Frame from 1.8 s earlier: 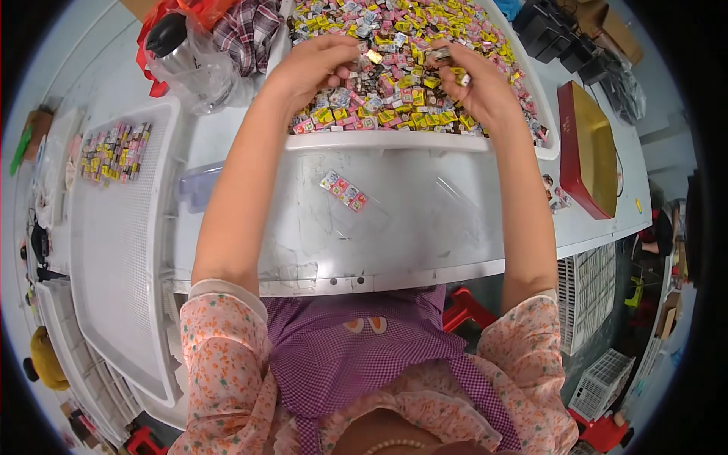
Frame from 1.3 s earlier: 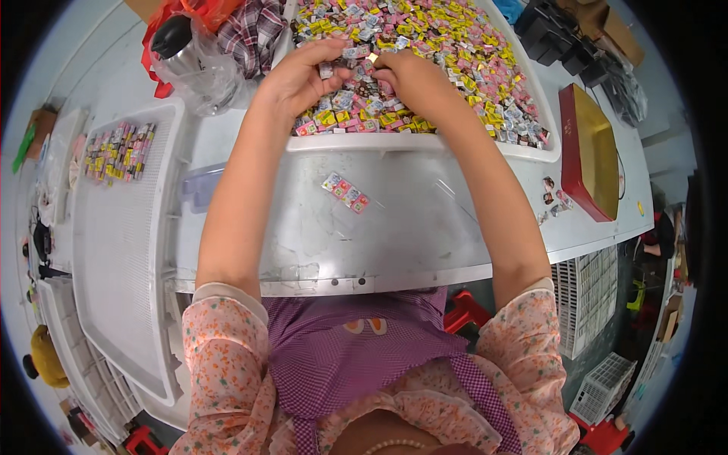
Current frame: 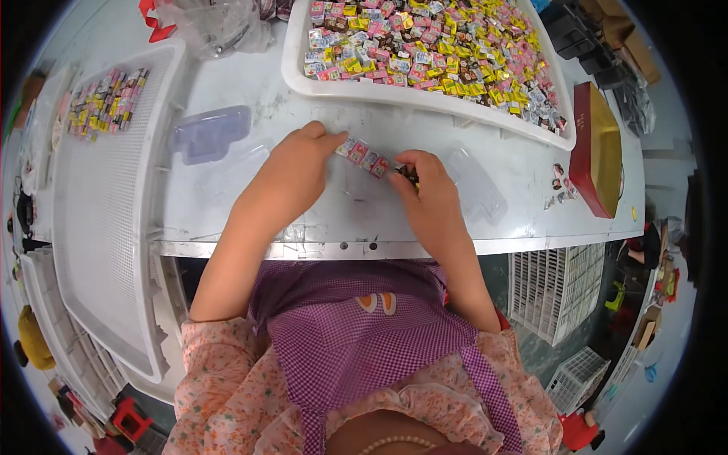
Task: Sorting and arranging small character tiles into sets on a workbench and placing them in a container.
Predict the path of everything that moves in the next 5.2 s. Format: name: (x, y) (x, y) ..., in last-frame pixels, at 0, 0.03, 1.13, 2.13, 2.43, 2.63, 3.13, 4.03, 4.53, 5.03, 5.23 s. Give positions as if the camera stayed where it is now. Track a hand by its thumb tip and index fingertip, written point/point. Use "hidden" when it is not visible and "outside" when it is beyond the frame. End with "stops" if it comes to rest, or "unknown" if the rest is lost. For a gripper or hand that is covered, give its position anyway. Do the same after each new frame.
black character tile: (406, 173) (405, 174) (378, 167) stops
yellow character tile: hidden hidden hidden hidden hidden (440, 213) (411, 214) (412, 179) (402, 177) (401, 168) (391, 165)
pink character tile: hidden hidden hidden hidden hidden hidden hidden hidden hidden (448, 164) (423, 171)
black character tile: hidden hidden (428, 179) (434, 183) (436, 184) (438, 185) (409, 193) hidden hidden (465, 174) (442, 182)
yellow character tile: hidden hidden hidden hidden hidden (442, 196) (418, 198) (530, 168) (502, 173) (473, 178) (450, 184)
left hand: (309, 165)/(340, 137) (309, 168)/(340, 140) (316, 174)/(321, 155) (373, 190)/(384, 167) (372, 205)/(385, 193) (370, 207)/(380, 203) (396, 227)/(393, 207) (391, 198)/(392, 190) (387, 184)/(390, 173) (377, 188)/(398, 174) (366, 188)/(387, 175)
right hand: (393, 180)/(395, 161) (392, 180)/(396, 162) (435, 178)/(429, 166) (418, 199)/(412, 182) (432, 218)/(417, 207) (483, 178)/(442, 164) (470, 184)/(425, 164) (512, 146)/(515, 135) (509, 82)/(507, 73) (441, 175)/(441, 153) (417, 186)/(420, 158)

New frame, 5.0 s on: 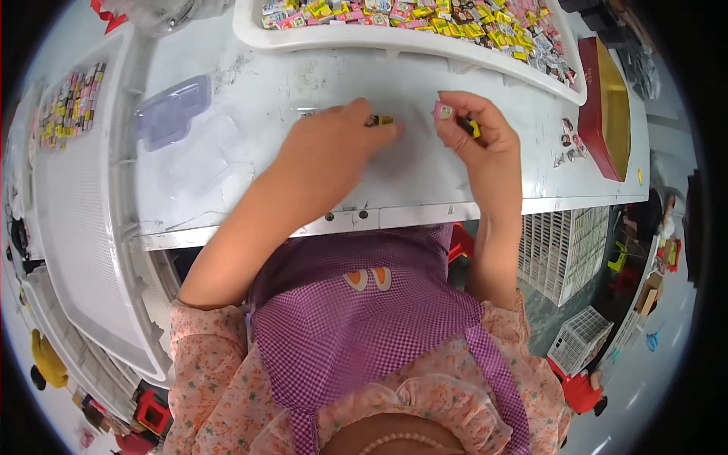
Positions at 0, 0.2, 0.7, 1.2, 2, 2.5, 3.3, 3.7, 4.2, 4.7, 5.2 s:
clear blister pack with colorful tiles: (355, 118) (345, 117) (353, 128) (361, 120) (335, 129) (335, 129) (335, 129) (335, 129) (335, 129) (339, 128) (342, 126)
black character tile: (372, 121) (372, 121) (372, 121) (372, 121) (372, 121) (372, 121) (372, 121) (372, 121) (372, 121) (354, 121) (356, 120)
yellow character tile: (386, 119) (373, 117) stops
pink character tile: (444, 111) (413, 121) (387, 130) (385, 125) (382, 117) stops
black character tile: (464, 124) (437, 134) hidden hidden (433, 135) (382, 141) (366, 137) (359, 135) (360, 142) stops
white and blue character tile: hidden hidden hidden hidden (277, 111) (328, 131) (340, 137) (345, 140) (344, 145) (348, 146) hidden
yellow character tile: (474, 129) (447, 136) hidden hidden hidden (424, 140) hidden hidden hidden hidden (429, 137)
left hand: (361, 145)/(385, 127) (349, 145)/(372, 129) (348, 145)/(366, 132) (351, 149)/(375, 130) (265, 112)/(279, 90) (320, 135)/(323, 119) (347, 136)/(345, 126) (336, 155)/(332, 146) (331, 165)/(331, 147) (316, 178)/(332, 145) (320, 182)/(338, 147)
right hand: (435, 126)/(435, 101) (409, 140)/(410, 107) (400, 139)/(393, 106) (380, 170)/(389, 115) (446, 133)/(438, 115) (389, 133)/(381, 117) (375, 141)/(368, 127) (377, 144)/(370, 128) (405, 133)/(399, 110) (399, 136)/(389, 104) (410, 148)/(413, 106)

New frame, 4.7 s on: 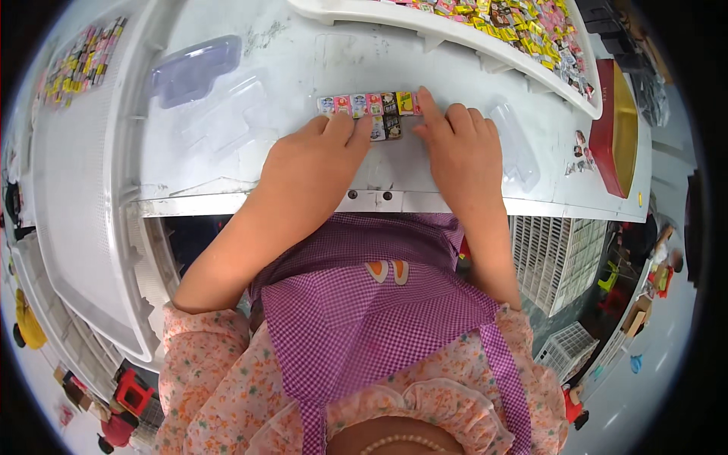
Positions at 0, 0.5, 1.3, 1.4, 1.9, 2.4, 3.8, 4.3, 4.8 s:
yellow character tile: hidden (460, 131) (377, 128) (360, 125) (360, 133) stops
left hand: (341, 157)/(362, 125) (343, 161)/(368, 128) (280, 122)/(299, 90) (274, 121)/(291, 87) (264, 119)/(279, 83) (265, 84)/(285, 55) (340, 146)/(344, 98) (343, 163)/(350, 105) (324, 153)/(323, 89)
right hand: (426, 127)/(422, 94) (440, 138)/(448, 98) (375, 137)/(373, 108) (356, 135)/(355, 107) (365, 146)/(357, 112) (363, 170)/(358, 121) (410, 150)/(418, 91) (355, 176)/(356, 119) (417, 148)/(427, 99)

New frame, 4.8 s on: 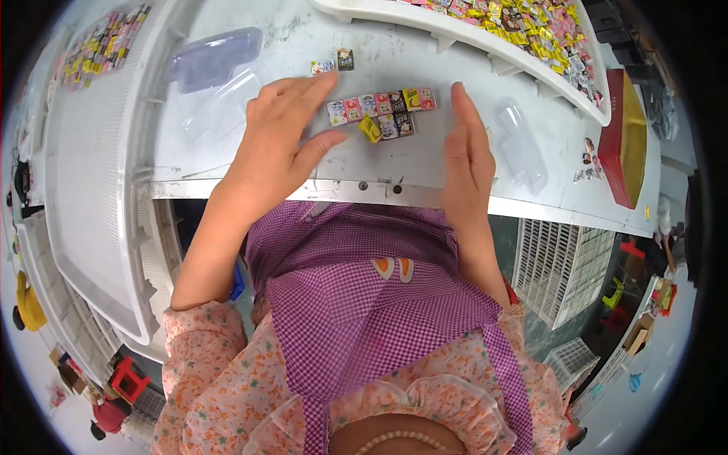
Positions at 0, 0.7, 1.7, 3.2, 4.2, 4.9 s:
clear blister pack with colorful tiles: (383, 108) (381, 110) (378, 106) (372, 162) (294, 106) (116, 38)
black character tile: (397, 101) (395, 101) hidden (395, 160) (305, 124) hidden
yellow character tile: (412, 99) (407, 99) hidden (413, 168) (309, 146) hidden
pink character tile: (427, 98) (425, 98) hidden (428, 180) (309, 169) hidden
black character tile: (404, 124) hidden hidden (387, 188) (273, 133) hidden
white and blue character tile: (388, 127) hidden hidden (367, 182) (270, 112) hidden
yellow character tile: (370, 129) (370, 131) hidden (347, 175) (262, 91) hidden
left hand: (338, 144)/(340, 82) (346, 160)/(359, 131) (337, 100)/(342, 82) (336, 118)/(340, 115) (236, 118)/(252, 111) (105, 26)/(104, 33)
right hand: (427, 142)/(439, 96) (383, 160)/(374, 131) (367, 161)/(365, 131) (424, 148)/(391, 148) (386, 158)/(367, 125) (422, 153)/(423, 117)

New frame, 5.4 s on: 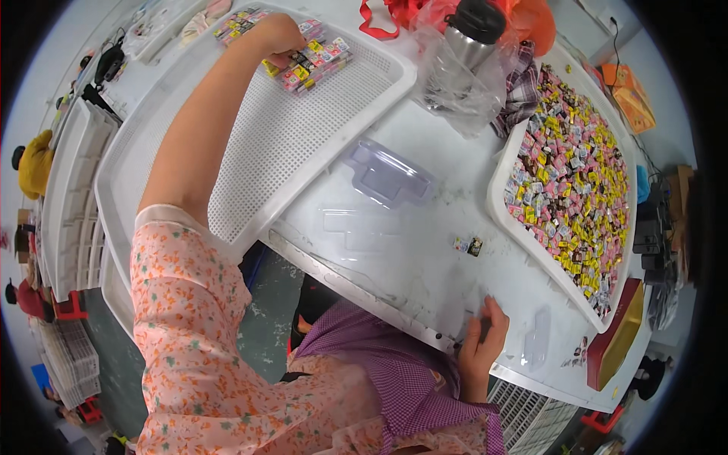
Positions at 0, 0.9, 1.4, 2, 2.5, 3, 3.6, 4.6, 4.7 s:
clear plastic blister tray: (537, 338) (537, 338) (537, 338) (540, 333) (496, 298) (505, 313) stops
black character tile: hidden hidden hidden hidden hidden hidden hidden (581, 254) (552, 293)
yellow character tile: hidden hidden hidden hidden hidden hidden hidden (542, 186) (525, 249)
left hand: (303, 45)/(295, 48) (310, 81)/(320, 58) (362, 166)/(374, 130) (388, 184)/(402, 161) (451, 216)/(471, 189) (533, 208)/(551, 188) (532, 193)/(539, 188) (547, 160)/(546, 173) (536, 218)/(533, 225)
right hand: (476, 322)/(488, 300) (470, 319)/(485, 298) (472, 320)/(483, 299) (531, 336)/(546, 327) (498, 293)/(503, 282) (552, 230)/(568, 212) (553, 228)/(557, 219) (580, 263)/(581, 254) (554, 296)/(560, 284)

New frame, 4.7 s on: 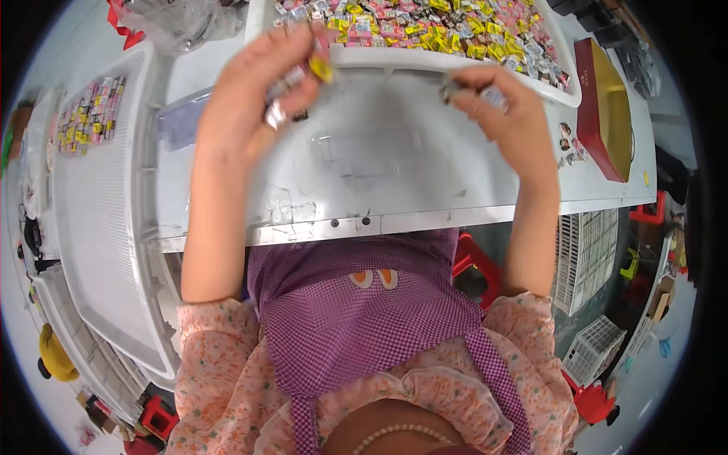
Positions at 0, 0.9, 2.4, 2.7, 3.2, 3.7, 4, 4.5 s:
clear plastic blister tray: (364, 152) (364, 152) (364, 152) (379, 155) stops
black character tile: (450, 90) (408, 140) hidden hidden hidden (425, 134) stops
yellow character tile: (321, 69) (388, 145) hidden (399, 133) (411, 135) stops
brown character tile: hidden hidden (376, 138) (388, 135) (394, 137) stops
pink character tile: hidden hidden (361, 121) (377, 118) (368, 138) (380, 140) (380, 137) hidden
left hand: (299, 31)/(314, 39) (380, 128)/(375, 126) (346, 149)/(357, 136) (358, 148)/(373, 135) (366, 145)/(379, 131) (363, 144)/(375, 132) (374, 144)/(378, 130) (372, 146)/(371, 136)
right hand: (453, 91)/(453, 73) (420, 157)/(422, 145) (397, 148)/(390, 132) (404, 146)/(408, 132) (411, 146)/(415, 130) (433, 132)/(437, 122) (399, 172)/(396, 158) (392, 179)/(387, 162)

